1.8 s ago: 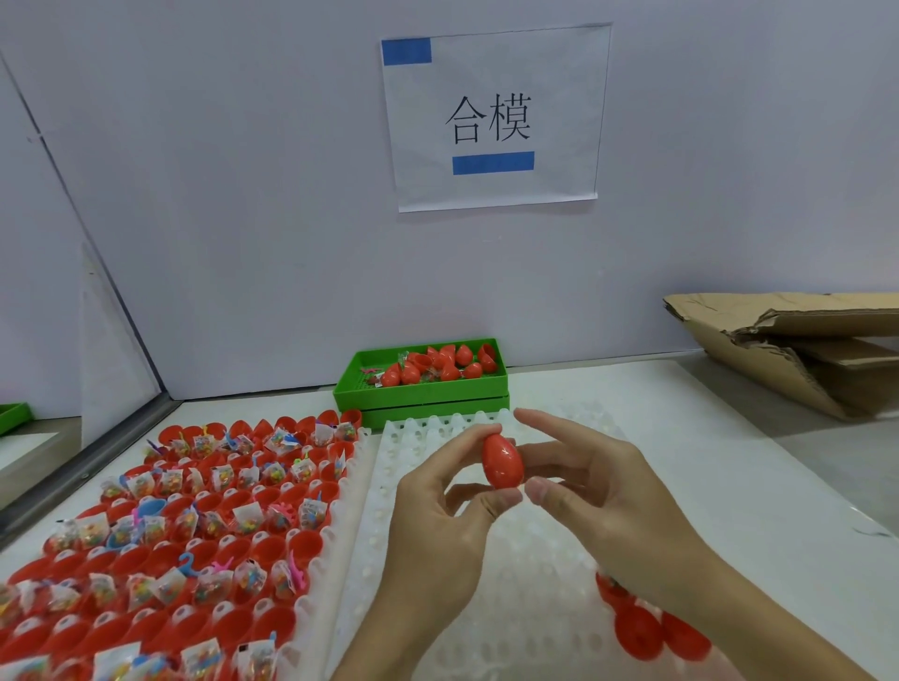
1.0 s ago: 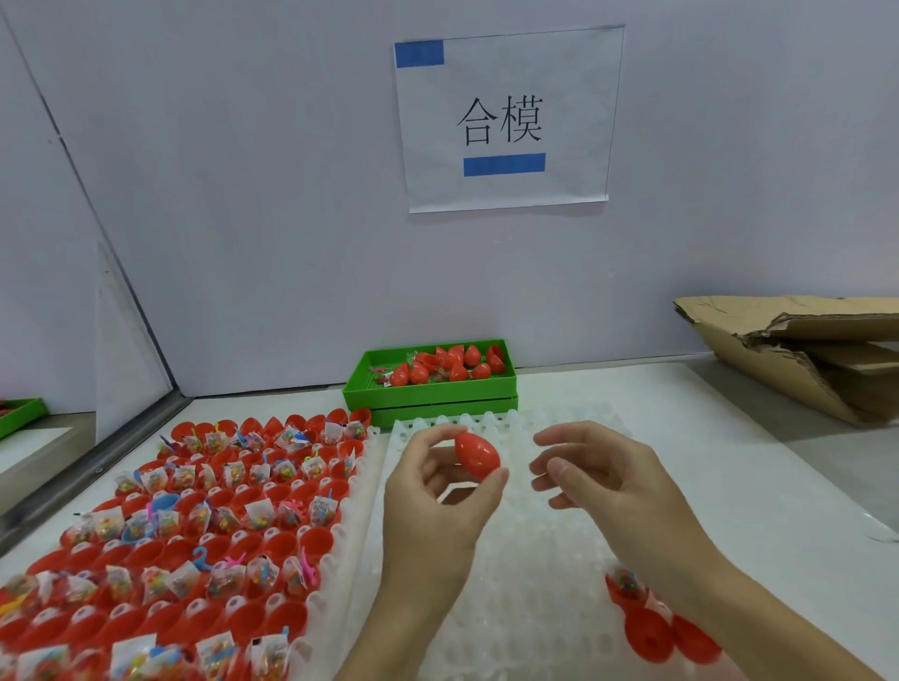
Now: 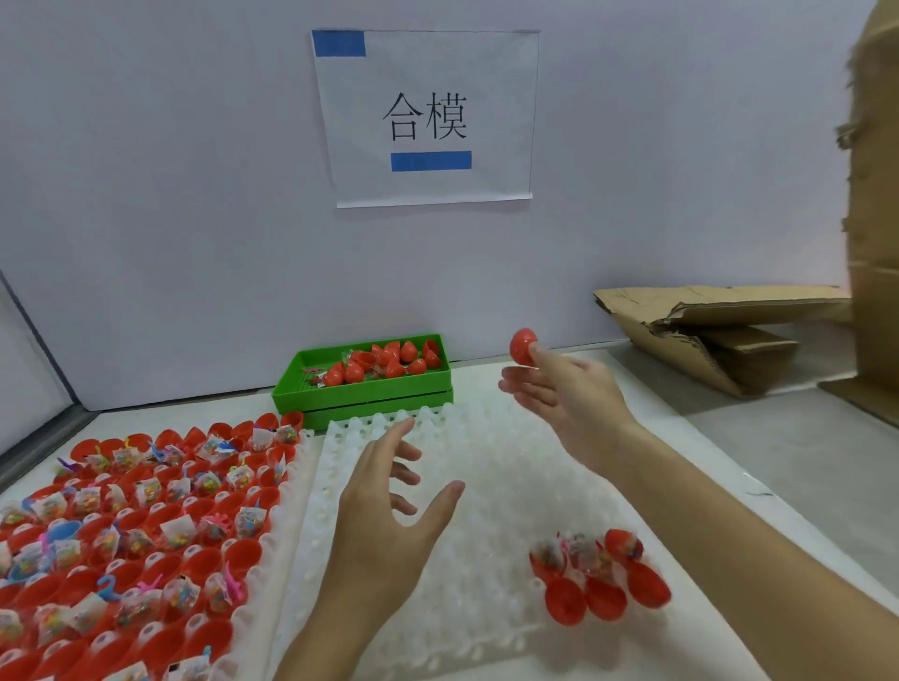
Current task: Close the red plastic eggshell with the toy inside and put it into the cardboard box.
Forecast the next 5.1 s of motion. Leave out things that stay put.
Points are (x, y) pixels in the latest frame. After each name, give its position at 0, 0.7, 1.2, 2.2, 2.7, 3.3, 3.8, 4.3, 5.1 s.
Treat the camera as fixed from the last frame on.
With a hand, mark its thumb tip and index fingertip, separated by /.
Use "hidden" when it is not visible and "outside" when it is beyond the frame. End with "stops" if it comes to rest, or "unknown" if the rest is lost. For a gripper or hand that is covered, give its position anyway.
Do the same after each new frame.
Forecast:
red plastic eggshell with toy: (524, 347) (662, 307) hidden hidden hidden hidden hidden hidden hidden
red plastic eggshell with toy: (558, 584) (558, 584) (558, 584) (558, 584) (558, 584) (559, 582) (478, 475) (487, 469) (480, 477)
left hand: (462, 487)/(420, 415) (445, 474)/(436, 434) (435, 482)/(452, 480) (450, 511)/(467, 520) (454, 517)/(468, 520) (581, 626)/(546, 542) (513, 505)/(488, 463) (506, 488)/(467, 455) (489, 489)/(478, 472)
right hand: (530, 343)/(517, 362) (631, 306)/(619, 310) (605, 398)/(582, 388) (544, 440)/(518, 447) (539, 446)/(514, 456) (535, 449)/(511, 457) (519, 434)/(498, 438) (507, 457)/(478, 467) (476, 474)/(462, 457)

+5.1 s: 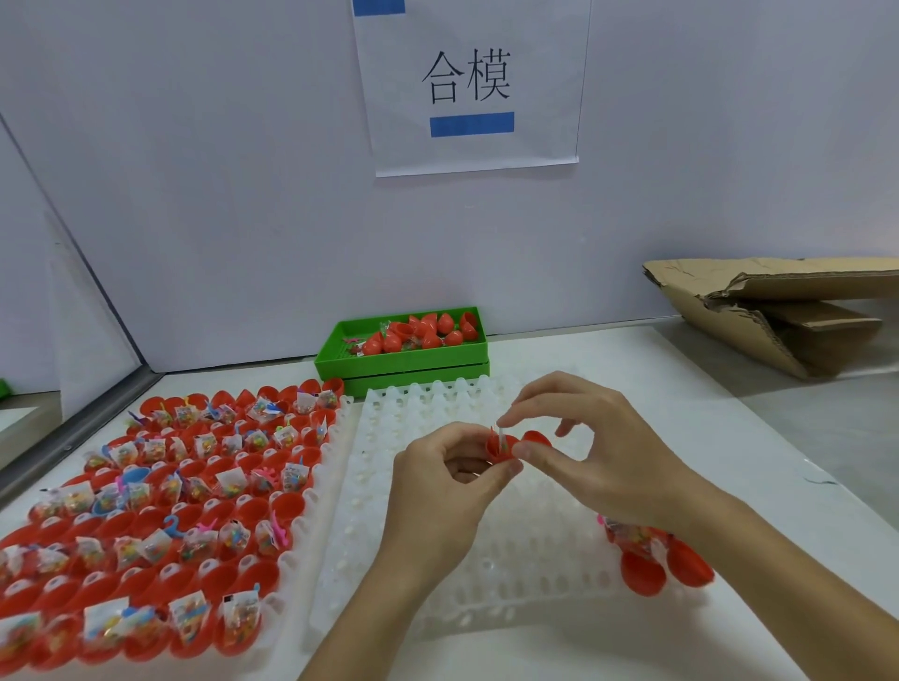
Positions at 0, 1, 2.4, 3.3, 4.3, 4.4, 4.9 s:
red plastic eggshell with toy: (514, 445) (509, 444) (517, 457) (527, 451) (513, 431) (512, 428) (507, 425)
left hand: (523, 458)/(513, 441) (520, 461)/(510, 436) (529, 474)/(524, 450) (523, 459)/(528, 441) (503, 451)/(510, 428) (502, 449)/(508, 422) (506, 434)/(496, 392)
right hand: (510, 443)/(496, 425) (522, 433)/(504, 434) (511, 438)/(515, 442) (521, 416)/(521, 418) (519, 442)/(515, 415) stops

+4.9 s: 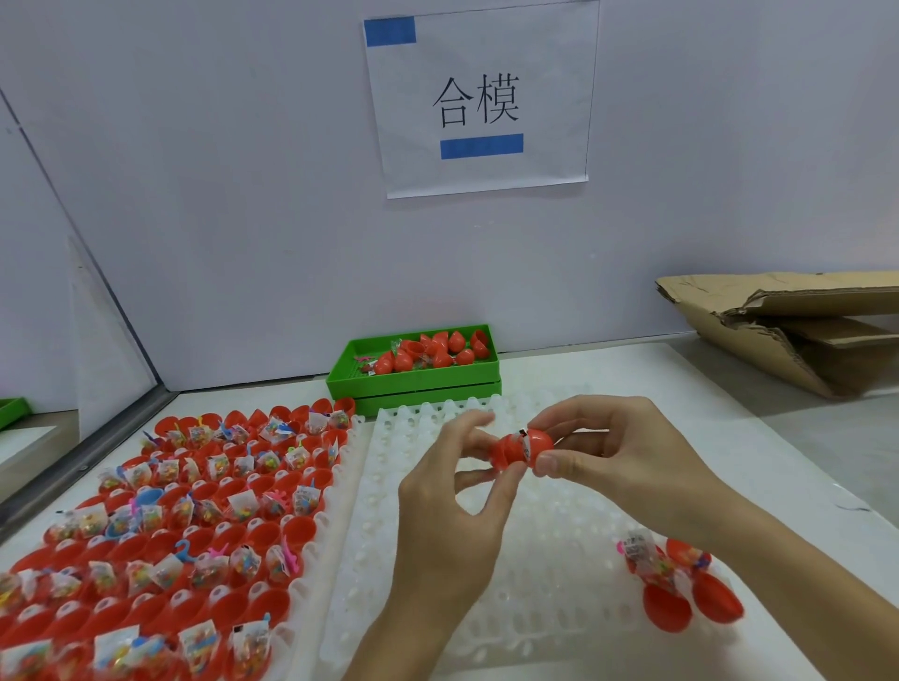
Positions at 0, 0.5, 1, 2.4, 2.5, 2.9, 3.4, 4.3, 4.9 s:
left hand: (520, 459)/(510, 416) (520, 461)/(531, 434) (508, 456)/(523, 444) (523, 468)/(522, 423) (524, 468)/(521, 422) (515, 472)/(523, 427) (521, 473)/(523, 431) (511, 472)/(531, 430) (541, 486)/(528, 428)
right hand: (530, 464)/(528, 432) (529, 470)/(526, 435) (527, 476)/(518, 438) (527, 456)/(521, 428) (526, 457)/(520, 428) (526, 469)/(515, 437) (527, 469)/(515, 441) (538, 467)/(510, 455) (500, 471)/(489, 466)

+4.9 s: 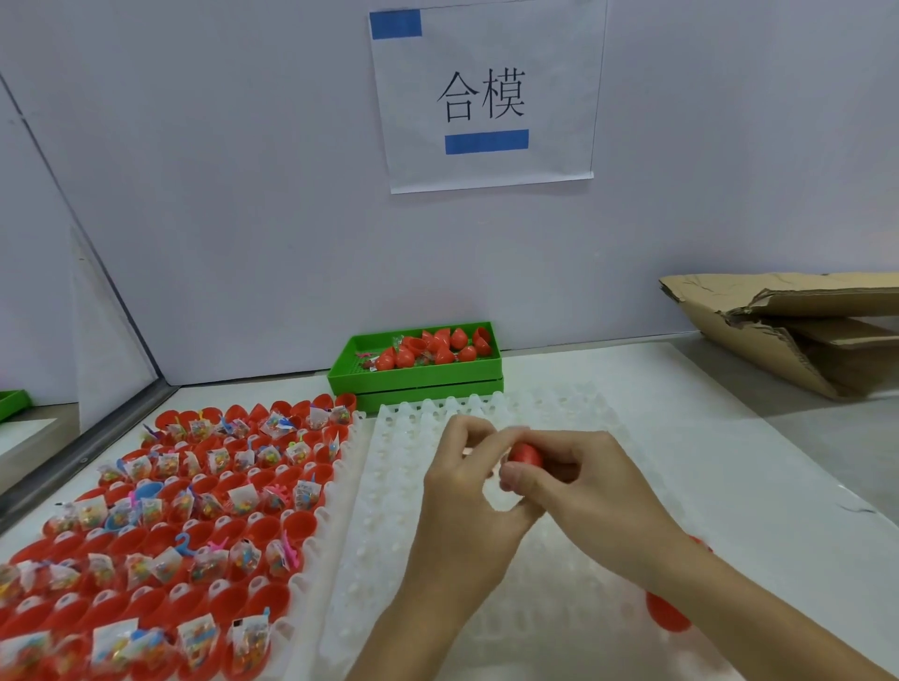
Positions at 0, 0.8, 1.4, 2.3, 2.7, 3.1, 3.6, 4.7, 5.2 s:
red plastic eggshell with toy: (525, 456) (523, 447) (484, 437) (477, 437) (497, 438) (495, 453) (495, 437) (501, 426) (684, 278)
left hand: (544, 483)/(532, 425) (549, 466)/(518, 411) (484, 448)/(494, 415) (468, 422)/(497, 443) (507, 447)/(495, 413) (494, 448)/(500, 441) (492, 440)/(487, 420) (523, 471)/(473, 391) (533, 470)/(494, 406)
right hand: (503, 468)/(492, 463) (522, 443)/(496, 427) (483, 405)/(461, 441) (492, 459)/(486, 409) (494, 462)/(486, 423) (498, 477)/(481, 445) (497, 457)/(475, 408) (499, 420)/(493, 414) (669, 279)/(681, 276)

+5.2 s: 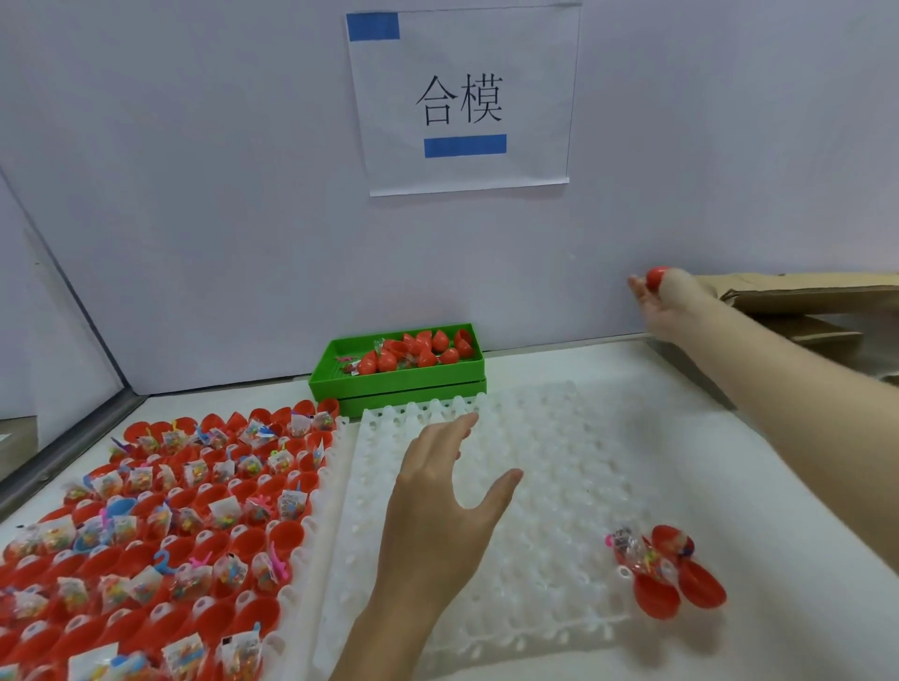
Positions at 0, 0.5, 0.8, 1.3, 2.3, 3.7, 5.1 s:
red plastic eggshell with toy: (646, 577) (646, 577) (646, 577) (646, 577) (589, 509) (494, 472) (517, 493)
left hand: (521, 470)/(482, 408) (503, 465)/(493, 425) (496, 482)/(502, 467) (497, 482)/(502, 465) (503, 484)/(511, 468) (499, 476)/(483, 453) (524, 492)/(517, 467)
right hand: (643, 281)/(653, 277) (695, 281)/(687, 278) (595, 389)/(573, 393) (631, 507)/(620, 518) (555, 476)/(563, 484) (599, 508)/(597, 504) (525, 448)/(499, 444)

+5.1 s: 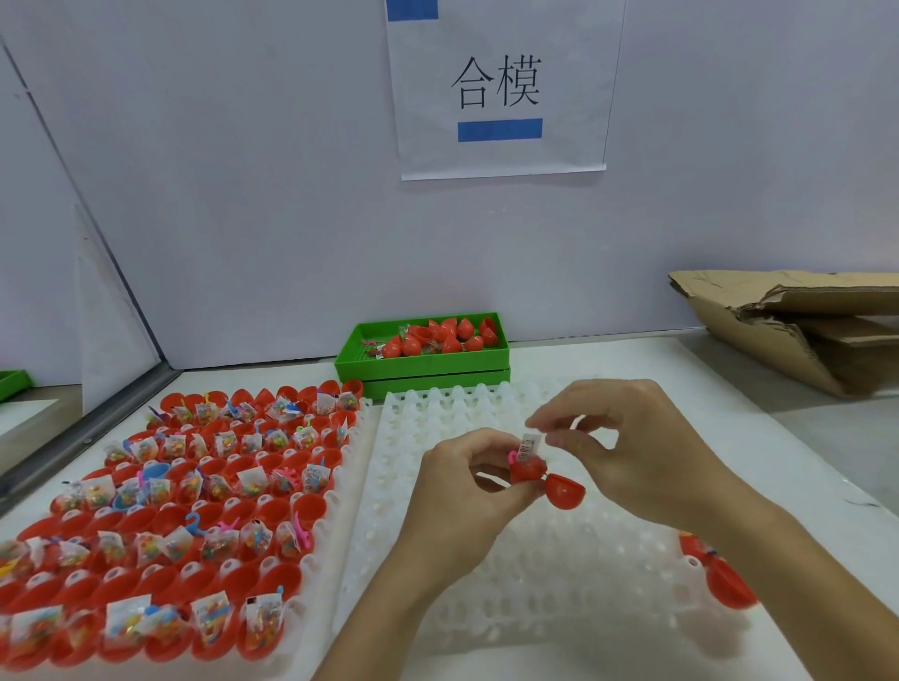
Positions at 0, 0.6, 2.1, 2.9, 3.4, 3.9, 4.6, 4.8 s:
red plastic eggshell with toy: (542, 475) (550, 492) (546, 475) (548, 481) (548, 479) (533, 462) (514, 410) (518, 411)
left hand: (547, 479)/(541, 453) (548, 492)/(548, 447) (548, 483)/(540, 450) (545, 486)/(544, 450) (545, 482)/(541, 439) (527, 459)/(532, 440) (501, 414)/(504, 400) (512, 421)/(513, 414)
right hand: (549, 435)/(524, 429) (517, 450)/(512, 456) (529, 449)/(520, 451) (539, 453)/(524, 460) (531, 455)/(516, 454) (536, 428)/(530, 417) (528, 422)/(522, 390) (538, 419)/(513, 380)

